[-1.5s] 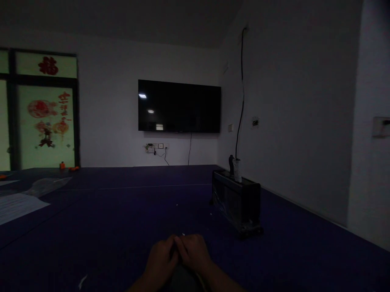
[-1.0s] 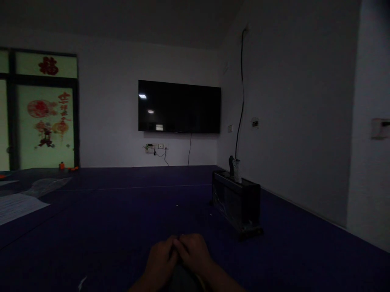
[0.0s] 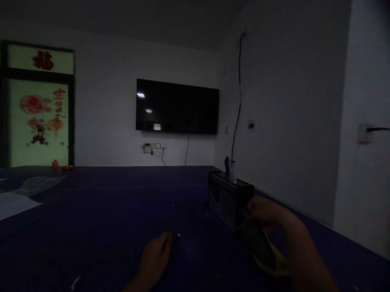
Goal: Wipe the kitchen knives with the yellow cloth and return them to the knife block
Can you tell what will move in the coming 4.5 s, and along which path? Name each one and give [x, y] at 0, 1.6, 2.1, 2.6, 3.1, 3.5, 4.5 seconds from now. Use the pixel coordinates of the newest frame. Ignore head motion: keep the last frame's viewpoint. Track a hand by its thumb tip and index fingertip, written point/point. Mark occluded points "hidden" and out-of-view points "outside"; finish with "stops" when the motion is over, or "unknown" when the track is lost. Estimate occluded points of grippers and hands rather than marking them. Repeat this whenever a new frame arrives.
black knife block: [229, 201] [229, 201] [229, 201] [229, 201] [226, 200] [226, 201] [180, 200]
steel cleaver: [232, 172] [232, 172] [232, 172] [232, 172] [232, 172] [232, 172] [204, 156]
left hand: [169, 238]/[174, 243] [177, 264]/[176, 264] [179, 271]/[180, 266] [181, 252]/[179, 264] [179, 250]/[176, 264] [179, 251]/[176, 266] [157, 205]/[141, 182]
right hand: [253, 220]/[252, 218] [158, 254]/[150, 250] [158, 254]/[150, 250] [227, 169]/[242, 163] [231, 183]/[258, 183] [232, 185]/[256, 185] [213, 172]/[208, 162]

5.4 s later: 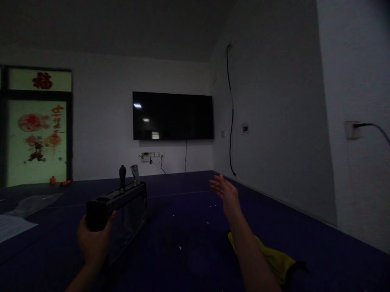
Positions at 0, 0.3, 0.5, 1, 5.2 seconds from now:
black knife block: [119, 219] [118, 219] [117, 219] [115, 219] [112, 223]
right hand: [220, 175]/[214, 178] [215, 177]/[210, 182] [210, 193]/[214, 193] [216, 220]/[221, 226] unknown

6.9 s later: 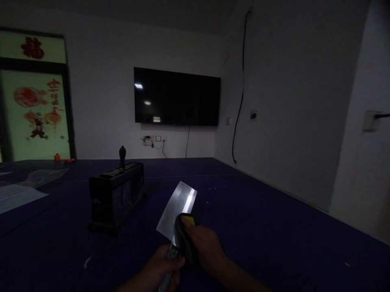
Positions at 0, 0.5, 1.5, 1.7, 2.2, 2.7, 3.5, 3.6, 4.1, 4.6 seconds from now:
yellow and grey cloth: [185, 234] [184, 235] [182, 235] [182, 235] [181, 234] [185, 230] [186, 227] [185, 229] [190, 221] [199, 212]
steel cleaver: [175, 215] [175, 213] [174, 213] [174, 214] [175, 214] [176, 218] [175, 218] [173, 218] [177, 219] [182, 224]
left hand: [186, 256]/[183, 260] [185, 256]/[184, 259] [182, 264]/[183, 259] [180, 266]/[183, 258] [182, 262]/[182, 258] [184, 264]/[183, 259] [183, 263]/[182, 259] [182, 262]/[182, 258] [184, 268]/[182, 261] [182, 280]/[183, 269]
right hand: [192, 239]/[179, 225] [185, 252]/[175, 241] [187, 255]/[172, 241] [189, 256]/[171, 241] [188, 250]/[174, 234] [196, 238]/[184, 217] [196, 241]/[181, 224] [196, 244]/[179, 230] [201, 236]/[185, 220] [207, 223]/[196, 207]

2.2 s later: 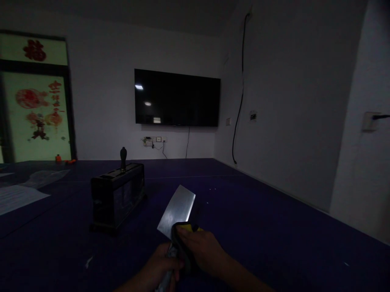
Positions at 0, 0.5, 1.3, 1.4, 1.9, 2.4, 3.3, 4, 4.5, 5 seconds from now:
yellow and grey cloth: [182, 234] [186, 231] [186, 228] [185, 229] [190, 221] [199, 212] [199, 213] [193, 220] [193, 235] [192, 232]
steel cleaver: [175, 214] [176, 219] [175, 218] [173, 218] [177, 220] [182, 224] [181, 224] [180, 223] [184, 217] [186, 216]
left hand: [182, 262]/[182, 258] [184, 264]/[183, 260] [183, 263]/[183, 260] [183, 262]/[182, 258] [185, 268]/[183, 261] [182, 280]/[183, 270] [181, 281]/[180, 269] [181, 278]/[181, 268] [186, 280]/[186, 260] [184, 283]/[183, 270]
right hand: [188, 251]/[174, 234] [196, 238]/[184, 217] [196, 241]/[181, 225] [196, 244]/[179, 230] [201, 236]/[185, 221] [207, 223]/[196, 208] [207, 223]/[197, 206] [201, 233]/[188, 218] [184, 257]/[174, 249] [191, 249]/[179, 238]

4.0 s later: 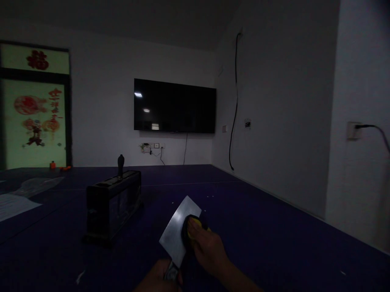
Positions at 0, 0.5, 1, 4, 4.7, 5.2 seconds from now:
yellow and grey cloth: [191, 230] [190, 246] [189, 242] [190, 243] [192, 239] [190, 241]
steel cleaver: [177, 233] [181, 226] [184, 225] stops
left hand: outside/[177, 283] outside/[183, 273] outside/[180, 285] [187, 273]/[189, 274] [189, 291]/[184, 285] outside/[186, 283]
right hand: [198, 244]/[186, 227] [180, 270]/[170, 261] [188, 261]/[175, 249] [183, 268]/[171, 259] [190, 258]/[176, 246] [186, 262]/[174, 252]

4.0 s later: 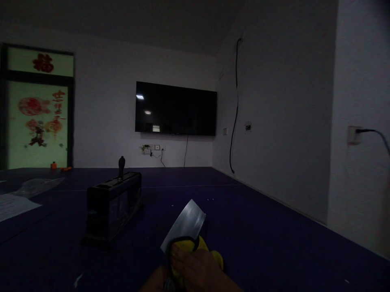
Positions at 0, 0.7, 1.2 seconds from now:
left hand: [186, 278]/[188, 279] outside/[183, 291] outside/[185, 289]
right hand: [182, 273]/[170, 263] [189, 263]/[176, 250] [185, 267]/[173, 256]

